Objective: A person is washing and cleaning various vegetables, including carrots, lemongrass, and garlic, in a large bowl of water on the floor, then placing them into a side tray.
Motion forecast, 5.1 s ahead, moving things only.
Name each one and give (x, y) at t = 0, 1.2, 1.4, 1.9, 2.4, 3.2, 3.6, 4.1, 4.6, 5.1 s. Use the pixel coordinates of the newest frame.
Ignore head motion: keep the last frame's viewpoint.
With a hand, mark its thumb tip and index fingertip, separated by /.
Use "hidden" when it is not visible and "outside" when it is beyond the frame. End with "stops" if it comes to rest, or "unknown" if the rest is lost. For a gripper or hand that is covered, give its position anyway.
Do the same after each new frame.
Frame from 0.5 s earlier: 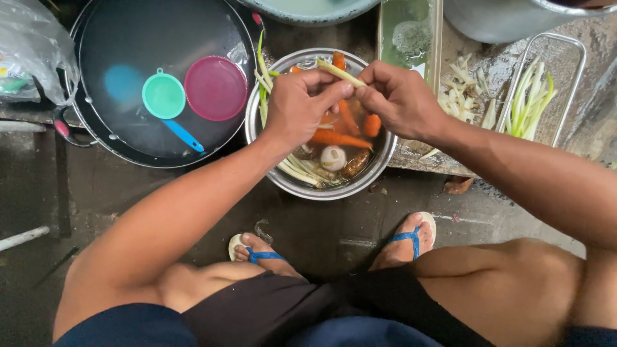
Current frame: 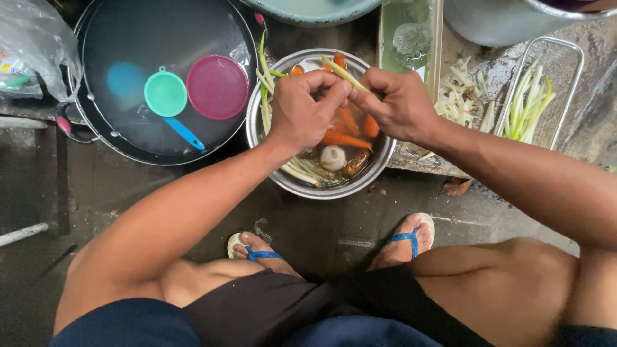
pale green lemongrass stalk: (361, 88) (355, 83) (352, 86) (349, 92) (354, 86) (346, 93) (344, 95) (342, 93) (342, 74) (376, 60)
left hand: (351, 80)/(351, 91) (332, 65)/(341, 74) (339, 69)/(346, 81) (341, 81)/(339, 86) (329, 67)/(326, 73) (334, 85)/(328, 92) (329, 84)/(313, 101) (325, 87)/(321, 97) (329, 87)/(337, 88) (341, 94)/(346, 90)
right hand: (351, 89)/(359, 104) (349, 84)/(344, 91) (342, 90)/(341, 94) (338, 100)/(341, 97) (344, 88)/(346, 92) (347, 103)/(352, 115) (349, 106)/(344, 91) (354, 94)/(357, 86) (348, 93)/(354, 110) (344, 98)/(344, 99)

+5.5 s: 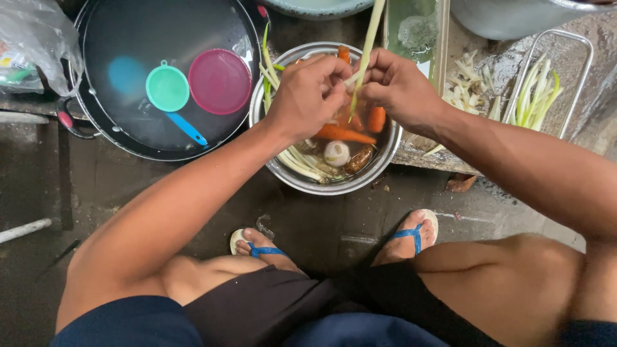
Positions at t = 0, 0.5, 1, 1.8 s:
pale green lemongrass stalk: (368, 50) (332, 62) (317, 47) (328, 106)
left hand: (340, 83)/(346, 81) (302, 48)/(311, 59) (229, 5)/(234, 29) (310, 103)/(310, 100)
right hand: (361, 96)/(356, 79) (366, 111)/(354, 94) (389, 99)/(380, 90) (353, 120)/(347, 106)

